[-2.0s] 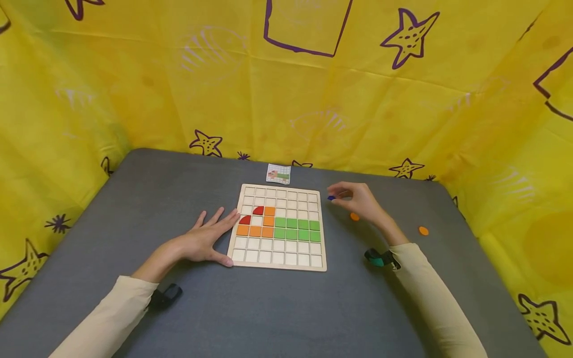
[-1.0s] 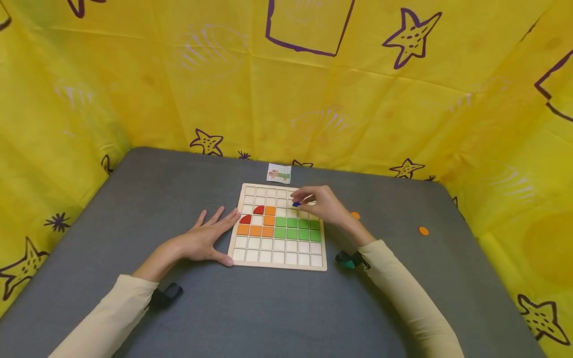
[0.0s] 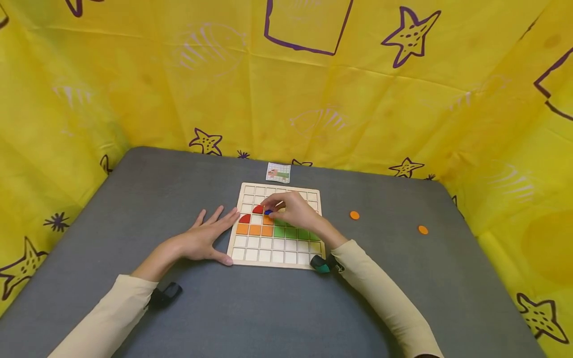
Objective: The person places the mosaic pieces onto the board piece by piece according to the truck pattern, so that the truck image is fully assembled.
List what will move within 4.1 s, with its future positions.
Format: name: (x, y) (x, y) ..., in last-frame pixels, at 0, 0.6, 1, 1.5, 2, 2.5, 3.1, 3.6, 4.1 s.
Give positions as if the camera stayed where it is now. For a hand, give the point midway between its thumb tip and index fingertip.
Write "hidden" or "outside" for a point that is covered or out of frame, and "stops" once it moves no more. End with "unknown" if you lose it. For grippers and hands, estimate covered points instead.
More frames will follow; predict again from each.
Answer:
blue semicircle mosaic piece: (268, 212) (255, 217) stops
right hand: (261, 212) (247, 218) (247, 218) (272, 208) (304, 208) (336, 206) (354, 211) (352, 215) (341, 214)

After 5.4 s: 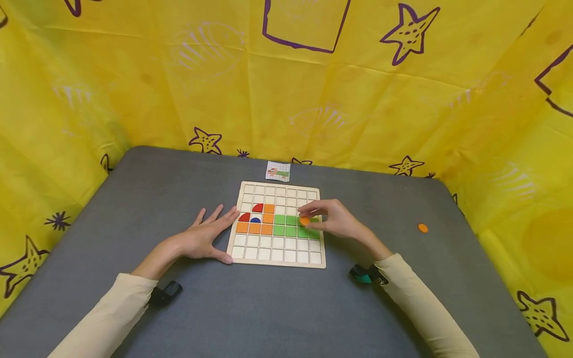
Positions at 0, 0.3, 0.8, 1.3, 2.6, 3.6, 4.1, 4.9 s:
orange round mosaic piece: (304, 221) (292, 228) (277, 236) (261, 243) (253, 240) stops
right hand: (300, 221) (287, 228) (269, 237) (253, 245) (259, 239) (329, 213) (365, 210) (404, 215)

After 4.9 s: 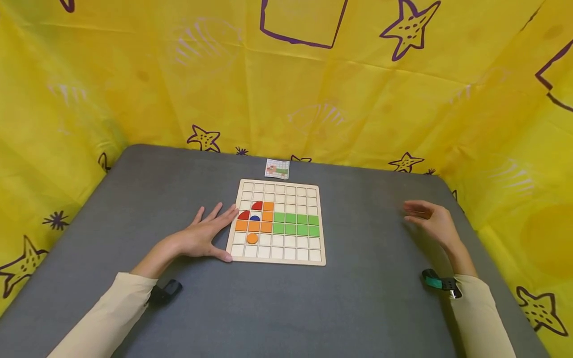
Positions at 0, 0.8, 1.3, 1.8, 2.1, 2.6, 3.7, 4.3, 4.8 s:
orange round mosaic piece: hidden (422, 225) (421, 224) (409, 223) (397, 222) (374, 220) (328, 217) (312, 218) (303, 224)
right hand: (404, 212) (419, 221) (417, 220) (404, 220) (392, 219) (368, 218) (322, 217) (303, 219) (295, 226)

